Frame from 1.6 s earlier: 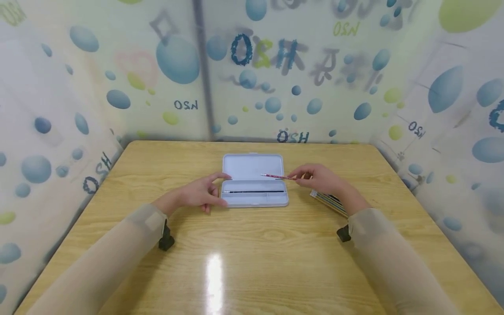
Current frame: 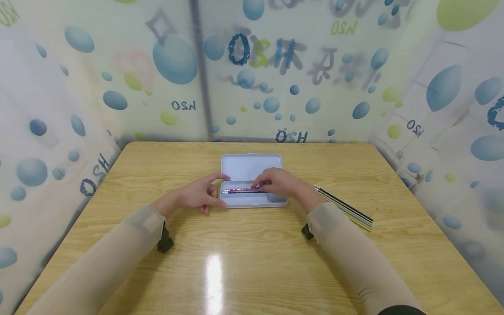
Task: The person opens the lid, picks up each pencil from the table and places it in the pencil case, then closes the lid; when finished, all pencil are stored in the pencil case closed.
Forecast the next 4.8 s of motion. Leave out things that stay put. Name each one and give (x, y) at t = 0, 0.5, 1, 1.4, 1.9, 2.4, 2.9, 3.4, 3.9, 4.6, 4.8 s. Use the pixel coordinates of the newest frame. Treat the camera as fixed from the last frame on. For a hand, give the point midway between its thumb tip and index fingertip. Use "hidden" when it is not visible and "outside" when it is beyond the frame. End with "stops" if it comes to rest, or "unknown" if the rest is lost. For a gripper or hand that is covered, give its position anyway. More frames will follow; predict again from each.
black pencil: (344, 203) (344, 203) (344, 203) (344, 203) (344, 203) (347, 204) (347, 201) (346, 199) (347, 198) (337, 181) (329, 177)
right hand: (252, 189) (254, 188) (275, 185) (305, 185) (332, 193) (335, 197) (336, 194) (334, 196) (336, 194) (331, 179) (323, 177)

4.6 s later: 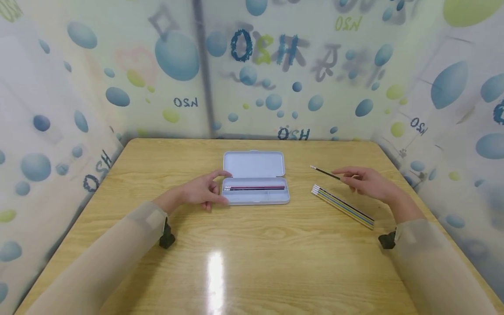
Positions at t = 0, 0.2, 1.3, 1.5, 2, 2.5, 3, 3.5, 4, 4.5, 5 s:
black pencil: (339, 179) (331, 175) (291, 170) (284, 170) (271, 173) (260, 181) (257, 184) stops
right hand: (333, 177) (325, 174) (289, 171) (283, 172) (269, 174) (260, 182) (254, 183) (252, 183) (267, 184) (305, 188) (334, 194)

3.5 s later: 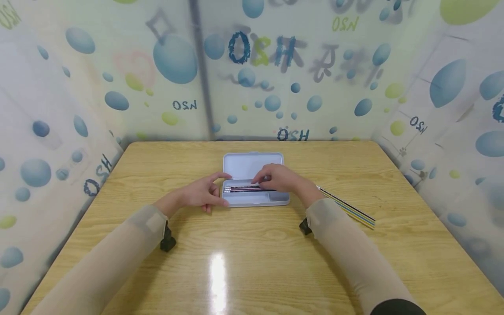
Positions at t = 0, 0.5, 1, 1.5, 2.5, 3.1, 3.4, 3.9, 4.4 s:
black pencil: (346, 204) (346, 204) (346, 204) (346, 204) (348, 199) (346, 198) (346, 196) (346, 186) (326, 176)
right hand: (252, 185) (268, 186) (305, 189) (335, 194) (336, 193) (337, 193) (337, 193) (337, 185) (321, 175)

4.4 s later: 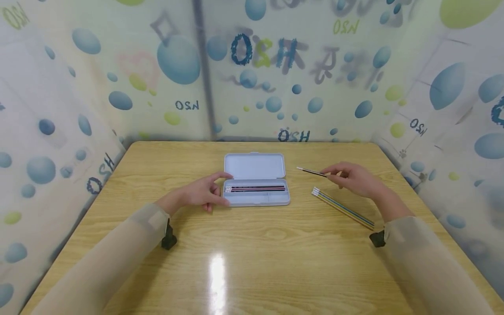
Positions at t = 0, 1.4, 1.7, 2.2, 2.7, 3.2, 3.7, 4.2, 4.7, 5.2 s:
black pencil: (326, 176) (267, 180) (260, 182) (257, 183) stops
right hand: (321, 175) (266, 181) (259, 182) (254, 182) (251, 182) (267, 180) (301, 185) (329, 194) (332, 198) (334, 196)

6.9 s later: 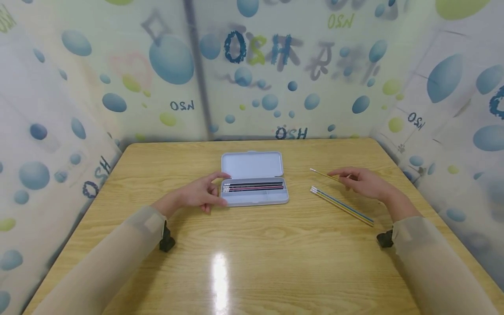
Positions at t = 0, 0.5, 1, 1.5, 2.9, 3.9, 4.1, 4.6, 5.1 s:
yellow pencil: (338, 179) (323, 176) (303, 174) (281, 175) (254, 185) stops
right hand: (330, 177) (317, 177) (300, 174) (280, 176) (251, 185) (287, 181) (301, 183) (326, 192) (335, 200)

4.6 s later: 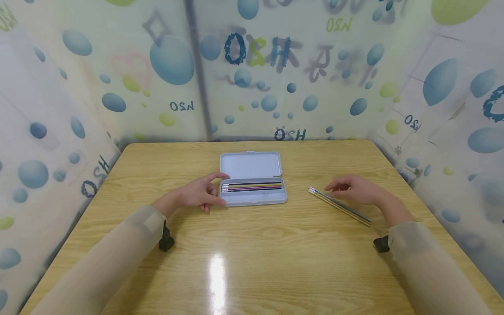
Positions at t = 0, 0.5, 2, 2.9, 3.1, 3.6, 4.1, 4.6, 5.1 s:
teal pencil: (340, 205) (341, 205) (342, 201) (340, 191) (336, 186) (314, 181) (289, 177) (261, 183) (253, 185)
right hand: (324, 193) (333, 201) (333, 199) (334, 190) (330, 186) (309, 181) (283, 179) (258, 185) (248, 186)

